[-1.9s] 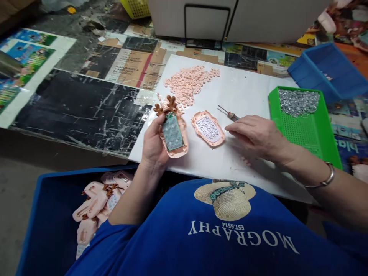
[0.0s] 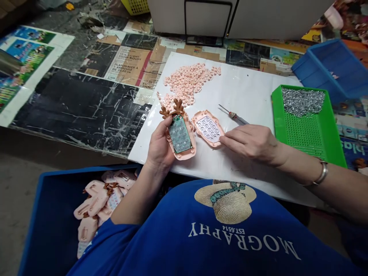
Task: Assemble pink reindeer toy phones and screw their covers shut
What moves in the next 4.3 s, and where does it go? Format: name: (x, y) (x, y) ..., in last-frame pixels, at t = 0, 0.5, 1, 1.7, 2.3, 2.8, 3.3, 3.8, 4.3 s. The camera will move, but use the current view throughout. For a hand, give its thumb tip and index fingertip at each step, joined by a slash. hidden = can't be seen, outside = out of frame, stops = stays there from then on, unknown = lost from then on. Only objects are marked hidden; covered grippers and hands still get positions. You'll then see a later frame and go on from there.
pink toy phone back shell with brown antlers: (181, 136) (182, 137) (191, 136) (191, 134) (221, 138) (220, 117) (203, 126) (203, 126) (205, 130)
left hand: (172, 116)/(180, 115) (173, 117)/(178, 116) (179, 115)/(185, 114) (178, 113)/(189, 109) (203, 111)/(215, 114) (181, 123)/(184, 122) (179, 127)/(183, 125) (181, 129)/(184, 126) (203, 128)/(208, 125)
right hand: (227, 142)/(224, 143) (216, 145)/(215, 147) (221, 128)/(219, 126) (219, 125)/(219, 111) (235, 114)/(204, 124) (217, 126)/(220, 105) (200, 130)/(207, 114) (201, 133)/(204, 114) (205, 145)/(208, 116)

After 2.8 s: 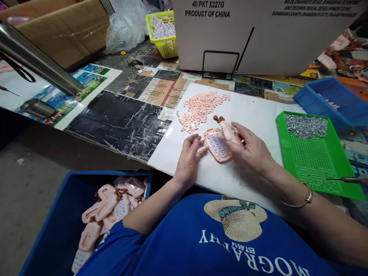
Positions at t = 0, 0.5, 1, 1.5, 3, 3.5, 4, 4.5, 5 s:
pink toy phone back shell with brown antlers: (229, 133) (214, 141) (213, 141) (217, 143) (239, 152) (234, 144) (239, 147) stops
pink toy phone front shell: (217, 145) (217, 145) hidden hidden (223, 150) (225, 151) (227, 151) (230, 155) (229, 152)
left hand: (197, 136)/(199, 136) (195, 139)/(198, 138) (196, 141)/(198, 139) (215, 141)/(219, 139) (234, 161)/(234, 148) (227, 144)/(224, 137) (238, 163)/(235, 134) (239, 168)/(231, 135) (238, 167)/(231, 132)
right hand: (227, 141)/(229, 124) (211, 144)/(217, 130) (211, 147)/(215, 131) (216, 157)/(219, 132) (246, 151)/(240, 146) (230, 157)/(236, 131) (237, 164)/(238, 132) (233, 170)/(233, 133) (234, 169)/(237, 130)

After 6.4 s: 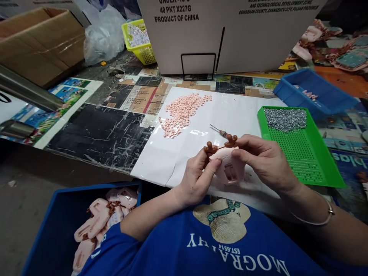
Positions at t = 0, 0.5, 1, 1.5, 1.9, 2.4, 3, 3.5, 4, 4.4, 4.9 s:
pink toy phone back shell with brown antlers: (227, 165) (229, 164) (230, 151) (230, 149) (231, 151) (234, 156) (233, 157) (234, 203) (232, 207) (229, 188) (224, 186)
pink toy phone front shell: hidden hidden (227, 148) (228, 146) (229, 148) (233, 153) (232, 154) (234, 200) (231, 191) (228, 184) (223, 182)
left hand: (221, 160)/(226, 151) (222, 158)/(223, 157) (234, 163)/(231, 145) (236, 162)/(235, 143) (231, 160)/(234, 146) (235, 163)/(237, 153) (230, 166)/(237, 149) (238, 211)/(228, 202) (232, 215)/(224, 213) (231, 200)/(231, 183) (225, 197)/(227, 181)
right hand: (228, 150)/(229, 150) (229, 149)/(231, 152) (243, 147)/(241, 139) (238, 145)/(238, 139) (234, 161)/(241, 126) (231, 160)/(234, 155) (234, 165)/(232, 151) (235, 206)/(231, 203) (228, 208)/(234, 215) (234, 193)/(235, 189) (228, 192)/(229, 184)

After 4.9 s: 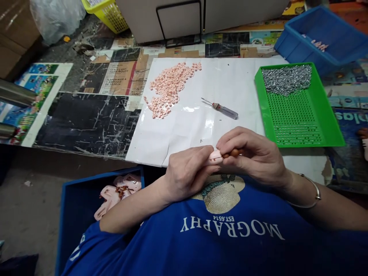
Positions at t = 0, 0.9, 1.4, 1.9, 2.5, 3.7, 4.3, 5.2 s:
pink toy phone back shell with brown antlers: (215, 157) (222, 172) (209, 159) (200, 147) (170, 159) (189, 172) (202, 165) (168, 157)
pink toy phone front shell: (214, 153) (221, 169) (208, 155) (192, 155) (177, 156) (188, 165) (198, 160) hidden
left hand: (218, 167)/(219, 152) (227, 179)/(221, 174) (213, 167)/(213, 152) (193, 143)/(198, 134) (159, 139)/(178, 142) (192, 178)/(193, 164) (207, 182)/(206, 161) (163, 148)/(169, 137)
right hand: (219, 162)/(220, 154) (220, 175)/(220, 177) (219, 164)/(220, 130) (206, 164)/(205, 144) (205, 163)/(200, 150) (197, 173)/(194, 167) (218, 159)/(216, 147) (240, 122)/(235, 120)

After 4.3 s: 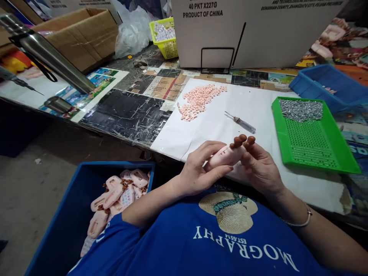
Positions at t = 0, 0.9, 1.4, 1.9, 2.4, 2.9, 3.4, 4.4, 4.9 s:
pink toy phone back shell with brown antlers: (225, 156) (197, 145) (209, 151) (243, 163) (252, 166) (244, 163) (264, 167) (199, 150) (219, 157)
grey electric screwdriver: outside outside outside outside outside outside outside (298, 93) (317, 82)
left hand: (230, 169)/(232, 152) (198, 134)/(200, 131) (214, 142)/(210, 135) (257, 153)/(248, 148) (268, 155)/(258, 150) (258, 153)/(248, 148) (279, 158)/(268, 150) (203, 139)/(200, 133) (226, 145)/(222, 140)
right hand: (241, 154)/(238, 146) (260, 131)/(256, 129) (241, 129)/(238, 129) outside outside unknown

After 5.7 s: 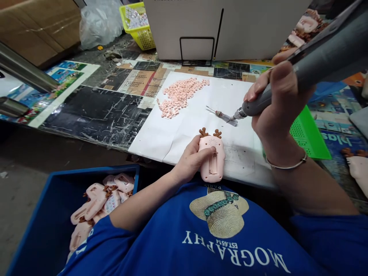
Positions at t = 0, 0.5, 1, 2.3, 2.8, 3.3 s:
pink toy phone back shell with brown antlers: (212, 158) (212, 159) (213, 159) (212, 162) (213, 163) (211, 166)
grey electric screwdriver: (313, 63) (308, 62) (311, 64) hidden (288, 91) (313, 89)
left hand: (217, 148)/(213, 140) (218, 148)/(213, 141) (218, 148)/(213, 142) (216, 149)/(214, 144) (219, 152)/(218, 143) (221, 155)/(220, 149)
right hand: (276, 61)/(275, 63) (256, 74)/(260, 74) (270, 63)/(269, 69) unknown

